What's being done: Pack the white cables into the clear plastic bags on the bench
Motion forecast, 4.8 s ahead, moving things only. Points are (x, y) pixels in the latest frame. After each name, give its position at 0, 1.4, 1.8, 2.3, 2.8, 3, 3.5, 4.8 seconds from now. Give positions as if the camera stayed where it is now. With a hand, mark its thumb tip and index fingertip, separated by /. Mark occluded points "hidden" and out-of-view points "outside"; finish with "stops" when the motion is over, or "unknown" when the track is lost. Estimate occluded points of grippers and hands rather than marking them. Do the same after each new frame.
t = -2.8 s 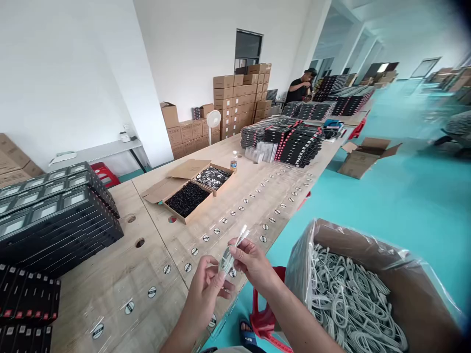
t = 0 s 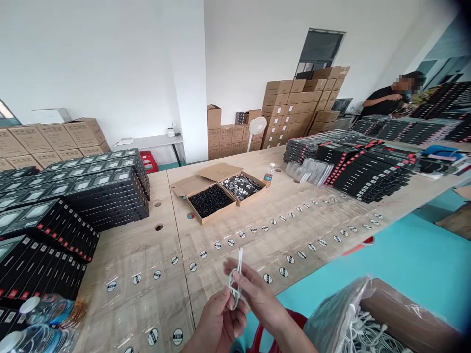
coiled white cable: (235, 285) (221, 304) (207, 296) (206, 285) (208, 280) (211, 292) (202, 298) (199, 288)
left hand: (228, 282)/(232, 303) (201, 264)/(189, 247) (201, 265)/(203, 271) (195, 265)/(199, 259) (200, 261)/(196, 270) (197, 264)/(202, 254) (196, 266)/(198, 264) (193, 256)/(193, 259)
right hand: (231, 265)/(227, 259) (212, 303)/(214, 304) (204, 275)/(204, 289) (201, 265)/(203, 277) (199, 273)/(204, 289) (202, 271)/(205, 286) (195, 275)/(198, 285) (196, 272)/(198, 281)

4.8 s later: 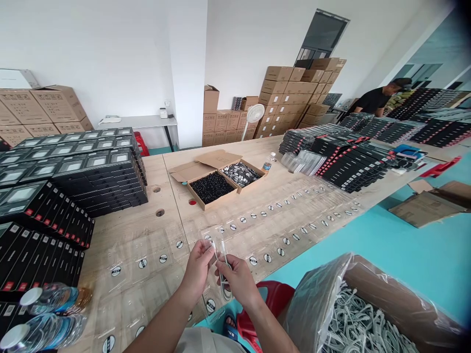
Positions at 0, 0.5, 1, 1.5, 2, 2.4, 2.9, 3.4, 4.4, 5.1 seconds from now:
coiled white cable: (222, 274) (228, 278) (224, 274) (218, 266) (222, 270) (224, 269) (226, 274) (222, 266) (225, 288) (226, 272)
clear plastic package: (218, 258) (219, 261) (218, 260) (214, 261) (216, 259) (220, 259) (220, 264) (219, 263) (226, 286) (224, 270)
left hand: (215, 244)/(213, 247) (217, 244)/(213, 250) (218, 243)/(213, 250) (214, 241)/(207, 250) (218, 244)/(211, 239) (220, 245)/(218, 240) (224, 248)/(220, 248) (213, 237)/(210, 242) (228, 250)/(223, 257) (225, 251)/(220, 245)
right hand: (217, 259)/(218, 267) (217, 259)/(217, 270) (214, 259)/(218, 270) (214, 262)/(215, 268) (223, 256)/(222, 262) (226, 252)/(223, 261) (223, 259)/(228, 268) (230, 272)/(229, 268) (223, 270)/(224, 265) (230, 278)/(229, 280)

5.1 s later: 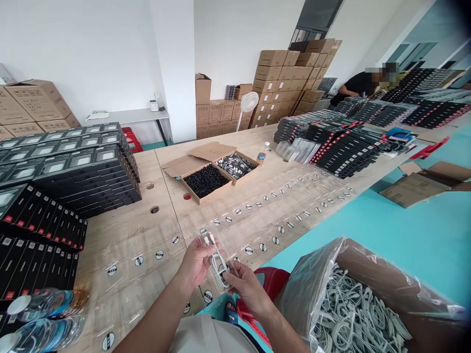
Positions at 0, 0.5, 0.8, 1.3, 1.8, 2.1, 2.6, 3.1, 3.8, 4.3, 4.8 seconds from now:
coiled white cable: (219, 265) (223, 272) stops
clear plastic package: (217, 263) (222, 272) stops
coiled white cable: hidden hidden hidden hidden (359, 313) (368, 309) (288, 301) (262, 301) (242, 278) (248, 271) (248, 272)
left hand: (216, 245)/(213, 239) (207, 272)/(203, 255) (208, 306)/(216, 279) (215, 292)/(218, 275) (264, 299)/(261, 286) (345, 332)/(328, 319) (279, 300)/(280, 319) (248, 292)/(240, 317) (240, 266)/(235, 286) (246, 273)/(242, 291) (222, 272)/(224, 274)
right hand: (222, 271)/(222, 272) (229, 276)/(230, 277) (264, 285)/(262, 284) (334, 313)/(337, 307) (356, 313)/(359, 321) (363, 315)/(354, 306) (293, 298)/(276, 273) (265, 270)/(258, 283) (246, 261)/(240, 262) (257, 264)/(259, 252) (247, 268)/(243, 270)

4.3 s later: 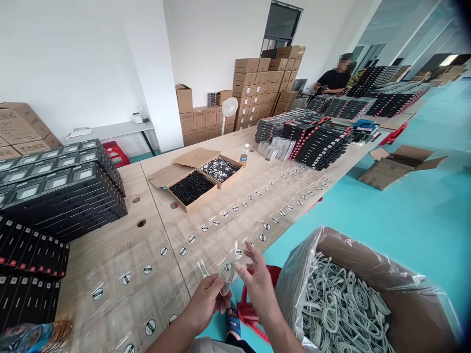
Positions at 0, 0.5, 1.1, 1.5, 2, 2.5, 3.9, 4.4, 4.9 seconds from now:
coiled white cable: (227, 272) (235, 272) (228, 270) (225, 275) (223, 279) (212, 278) (205, 273) (210, 280) (204, 274)
clear plastic package: hidden hidden (210, 254) (212, 259) (208, 262) (200, 259) (200, 266) (208, 277) (202, 273)
left hand: (225, 273)/(224, 292) (208, 276)/(210, 278) (218, 249)/(198, 238) (213, 252)/(216, 250) (206, 255)/(202, 239) (203, 257)/(201, 254) (195, 244)/(194, 239) (206, 249)/(203, 251) (197, 244)/(195, 252)
right hand: (234, 262)/(238, 251) (233, 268)/(230, 271) (227, 272)/(228, 283) (217, 261)/(219, 272) (212, 262)/(217, 271) (205, 263)/(207, 271) (204, 251)/(203, 260) (209, 262)/(215, 268) (213, 272)/(211, 259)

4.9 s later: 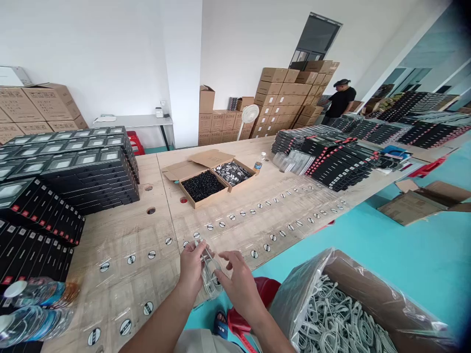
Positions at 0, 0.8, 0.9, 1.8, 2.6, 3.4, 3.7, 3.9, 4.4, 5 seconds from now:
coiled white cable: hidden hidden hidden hidden (210, 276) (220, 269) (217, 266) stops
clear plastic package: hidden hidden hidden hidden (210, 277) (219, 270) stops
coiled white cable: (210, 269) (213, 287) (211, 284) (214, 268) (224, 267) hidden hidden hidden hidden hidden
clear plastic package: (209, 267) (211, 278) (210, 277) (212, 265) (224, 268) hidden hidden hidden hidden hidden
coiled white cable: hidden hidden hidden hidden hidden hidden hidden hidden outside (221, 349)
left hand: (209, 239)/(205, 246) (217, 253)/(213, 259) (215, 251)/(211, 257) (214, 247)/(212, 240) (211, 277)/(207, 269) (221, 273)/(211, 260) (207, 271)/(201, 262) (218, 279)/(213, 271) (269, 309)/(268, 316) (226, 343)/(236, 334)
right hand: (219, 268)/(218, 256) (214, 272)/(215, 268) (212, 271)/(213, 266) (217, 275)/(214, 268) (229, 270)/(228, 264) (290, 279)/(286, 279) (334, 350)/(323, 331) (321, 343)/(306, 325) outside outside/(247, 340)

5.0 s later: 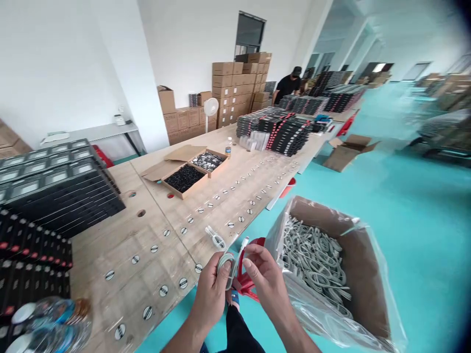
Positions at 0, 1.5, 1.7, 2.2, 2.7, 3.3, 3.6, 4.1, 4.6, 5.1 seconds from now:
coiled white cable: (228, 268) (173, 242) (177, 243) (178, 247) (191, 248) (203, 248) (200, 243) (189, 253) (190, 256) (182, 250)
left hand: (230, 260)/(237, 258) (164, 234)/(166, 253) (167, 235)/(168, 255) (172, 241)/(176, 260) (162, 270)/(164, 271) (181, 241)/(165, 234) (176, 239)/(178, 233) (171, 237)/(175, 236) (173, 241)/(177, 241) (171, 239)/(171, 250)
right hand: (244, 259)/(243, 256) (183, 236)/(179, 244) (185, 234)/(183, 227) (182, 233)/(185, 230) unknown

